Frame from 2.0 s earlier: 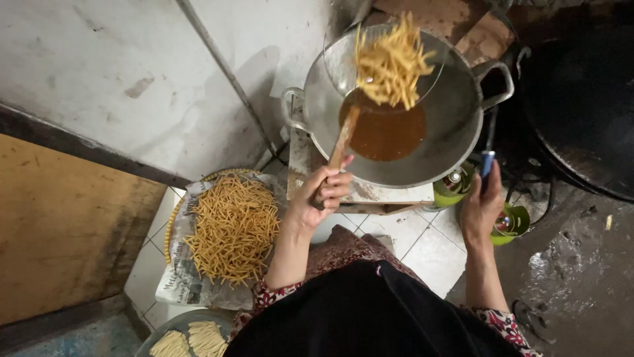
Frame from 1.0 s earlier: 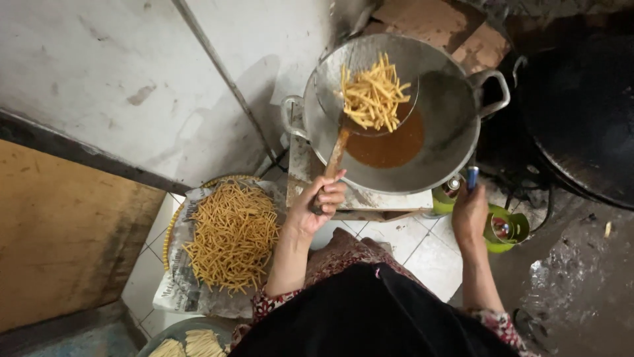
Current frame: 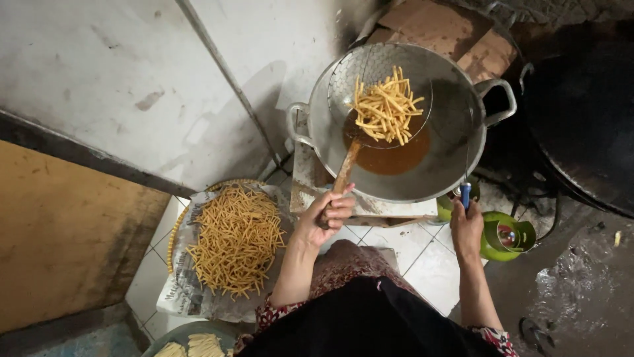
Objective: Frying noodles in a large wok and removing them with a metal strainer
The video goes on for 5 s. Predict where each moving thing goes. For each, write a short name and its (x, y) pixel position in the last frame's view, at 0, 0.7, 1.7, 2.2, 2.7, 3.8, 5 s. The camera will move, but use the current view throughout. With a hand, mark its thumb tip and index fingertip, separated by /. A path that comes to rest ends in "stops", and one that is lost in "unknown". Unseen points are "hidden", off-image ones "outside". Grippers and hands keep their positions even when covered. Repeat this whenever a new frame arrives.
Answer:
large wire strainer with wooden handle: (366, 117) (356, 116) (353, 121) (357, 120) (371, 137) (404, 142) (389, 165)
small wire skimmer with blue handle: (467, 164) (463, 161) (457, 158) (458, 161) (466, 172) (501, 158) (480, 160)
batch of golden fried noodles: (386, 108) (377, 107) (370, 111) (374, 110) (389, 122) (430, 130) (407, 154)
left hand: (339, 194)/(352, 185) (338, 193)/(350, 183) (337, 196)/(348, 187) (341, 193)/(342, 194) (354, 208)/(355, 205) (378, 198)/(394, 195) (372, 207)/(386, 203)
right hand: (456, 204)/(454, 207) (451, 202)/(450, 201) (445, 199)/(447, 201) (448, 201)/(449, 203) (457, 208)/(456, 208) (484, 193)/(482, 198) (463, 193)/(460, 195)

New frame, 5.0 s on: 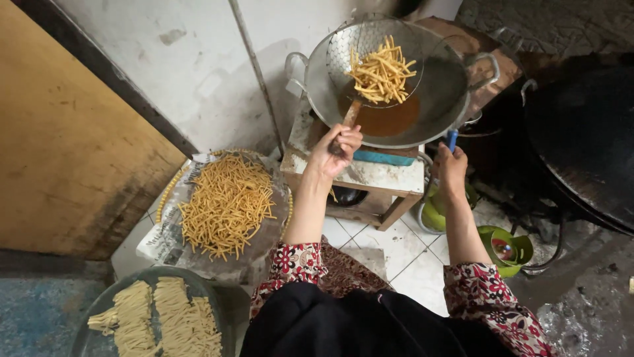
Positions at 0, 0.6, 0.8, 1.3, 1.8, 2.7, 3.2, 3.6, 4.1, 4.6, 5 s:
large wire strainer with wooden handle: (365, 83) (367, 52) (361, 91) (368, 74) (359, 83) (330, 94) (198, 162) (196, 201) (199, 195) (219, 194) (185, 206)
small wire skimmer with blue handle: (459, 112) (458, 106) (455, 116) (460, 111) (464, 111) (421, 104) (288, 166) (266, 190) (284, 203) (281, 181) (270, 194)
batch of golden fried noodles: (381, 72) (388, 36) (377, 86) (388, 58) (378, 68) (350, 75) (218, 154) (211, 193) (214, 195) hidden hidden
left hand: (346, 128)/(360, 125) (345, 107)/(359, 104) (346, 129)/(354, 129) (347, 121)/(359, 118) (361, 123)/(362, 125) (305, 165)/(319, 157) (211, 238)/(221, 226) (226, 237)/(230, 241) (229, 256)/(213, 250) (232, 277)/(219, 265) (221, 275)/(207, 270)
right hand: (441, 146)/(439, 150) (444, 139)/(443, 147) (441, 147)/(441, 155) (445, 141)/(446, 151) (446, 139)/(454, 150) (420, 139)/(419, 145) (304, 184)/(305, 190) (276, 209)/(280, 212) (288, 223)/(295, 221) (286, 198)/(293, 192) (286, 213)/(293, 206)

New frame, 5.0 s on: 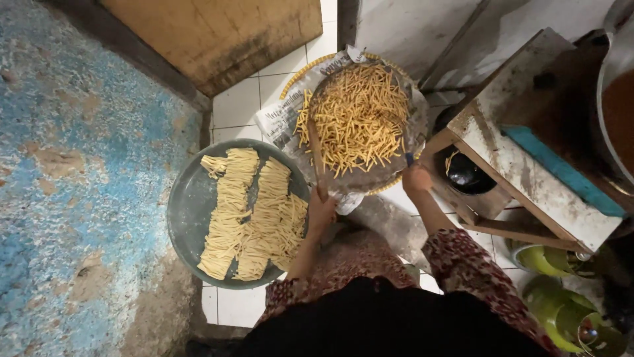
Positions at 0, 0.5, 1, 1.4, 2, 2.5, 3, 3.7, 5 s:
large wire strainer with wooden handle: (332, 109) (314, 117) (309, 104) (304, 101) (301, 116) (249, 174) (174, 196) (94, 197) (128, 162)
small wire skimmer with blue handle: (404, 139) (383, 160) (404, 137) (384, 165) (373, 138) (296, 192) (209, 234) (137, 239) (155, 195)
left hand: (332, 197)/(318, 182) (314, 190)/(317, 193) (307, 187)/(300, 195) (306, 183)/(300, 189) (338, 191)/(333, 198) (313, 227)/(312, 219) (244, 257)/(250, 252) (171, 261)/(176, 259) (176, 216)/(184, 217)
right hand: (409, 168)/(419, 165) (399, 191)/(401, 184) (405, 171)/(411, 163) (402, 194)/(404, 186) (384, 178)/(381, 187) (327, 220)/(316, 221) (244, 260)/(243, 232) (225, 181)/(226, 162) (221, 183)/(215, 169)

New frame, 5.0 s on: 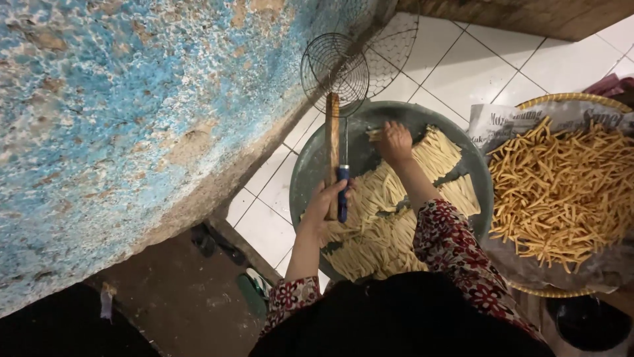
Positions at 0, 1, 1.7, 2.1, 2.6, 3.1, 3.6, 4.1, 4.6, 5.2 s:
large wire strainer with wooden handle: (349, 67) (361, 87) (389, 96) (394, 98) (399, 97) (390, 99) (391, 99) (386, 100) (387, 103) (376, 102)
small wire skimmer with blue handle: (343, 131) (349, 142) (361, 163) (364, 167) (368, 164) (363, 166) (364, 168) (362, 167) (361, 170) (353, 172)
small clump of raw noodles: (377, 134) (374, 96) (401, 118) (407, 120) (413, 119) (405, 117) (405, 120) (400, 120) (401, 124) (395, 117)
handful of raw noodle strips: (438, 151) (438, 151) (438, 151) (438, 151) (438, 151) (431, 153) (434, 155) (446, 152) (458, 140) (403, 97)
left hand: (351, 179)/(349, 179) (340, 192)/(342, 187) (350, 212)/(352, 208) (354, 216)/(358, 209) (356, 215)/(361, 208) (352, 215)/(355, 210) (352, 216)/(355, 211) (349, 215)/(353, 211) (346, 219)/(350, 212) (343, 219)/(349, 209)
right hand: (375, 144)/(384, 126) (412, 92)/(416, 83) (422, 159)/(445, 146) (421, 156)/(445, 148) (421, 158)/(446, 149) (420, 165)/(444, 156) (424, 163)/(439, 152) (437, 166)/(447, 156) (458, 157)/(455, 156) (447, 149)/(452, 147)

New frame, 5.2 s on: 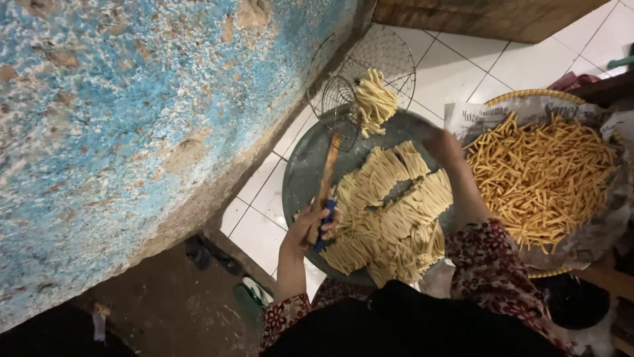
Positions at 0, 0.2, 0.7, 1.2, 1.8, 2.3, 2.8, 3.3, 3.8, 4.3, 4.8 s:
large wire strainer with wooden handle: (353, 101) (353, 103) (354, 107) (355, 106) (354, 106) (358, 107) (372, 117) (558, 159) outside outside outside
small wire skimmer with blue handle: (337, 167) (338, 165) (340, 166) (341, 166) (342, 165) (348, 166) (366, 178) (502, 220) outside outside outside
small clump of raw noodles: (371, 113) (371, 113) (372, 114) (373, 113) (373, 112) (379, 111) (394, 122) (592, 172) outside outside outside
few raw noodle strips: (411, 159) (411, 159) (411, 159) (412, 157) (422, 150) (384, 89) hidden hidden hidden hidden hidden
left hand: (330, 212)/(335, 202) (330, 211)/(334, 204) (331, 211)/(336, 203) (332, 211)/(336, 202) (333, 210)/(338, 202) (339, 211)/(344, 200) (361, 221)/(362, 216) (479, 284)/(484, 290) outside outside outside
right hand: (424, 144)/(428, 141) (425, 159)/(430, 155) (410, 163)/(418, 156) (414, 164)/(418, 157) (429, 151)/(427, 144) (407, 99)/(428, 83) (364, 239)/(365, 226) (452, 295)/(479, 267) outside outside outside

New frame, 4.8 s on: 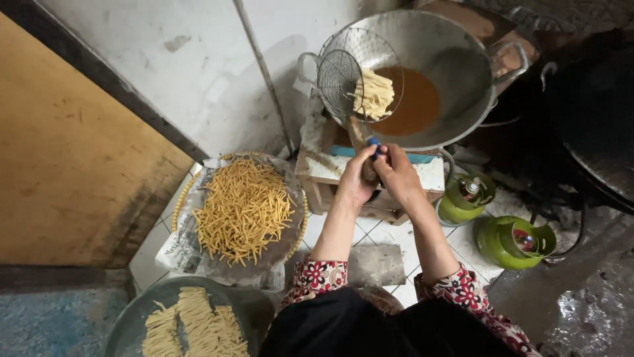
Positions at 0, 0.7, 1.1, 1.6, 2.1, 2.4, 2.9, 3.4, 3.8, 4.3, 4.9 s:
large wire strainer with wooden handle: (357, 91) (362, 92) (362, 78) (367, 72) (366, 63) (367, 52) (376, 57) (378, 64) (383, 61) (388, 63) (381, 61)
small wire skimmer with blue handle: (358, 117) (366, 110) (368, 106) (378, 95) (436, 80) (445, 84) (456, 81) (464, 85) (464, 83) (460, 83) (463, 78)
small clump of raw noodles: (373, 95) (375, 95) (372, 83) (380, 74) (377, 69) (379, 59) (392, 63) (395, 66) (399, 64) (404, 67) (397, 67)
left hand: (375, 145)/(381, 147) (388, 134)/(391, 139) (393, 125)/(395, 137) (383, 130)/(383, 137) (361, 123)/(360, 130) (342, 107)/(339, 112) (351, 114)/(345, 120) (358, 124)/(351, 130) (361, 120)/(355, 127) (362, 121)/(354, 127) (352, 118)/(345, 123)
right hand: (376, 158)/(379, 147) (387, 139)/(392, 132) (384, 133)/(395, 129) (397, 120)/(405, 117) (438, 115)/(455, 108) (445, 124)/(459, 115) (458, 117)/(471, 106) (471, 128)/(477, 112) (474, 128)/(481, 109) (470, 126)/(477, 108) (468, 123)/(476, 106)

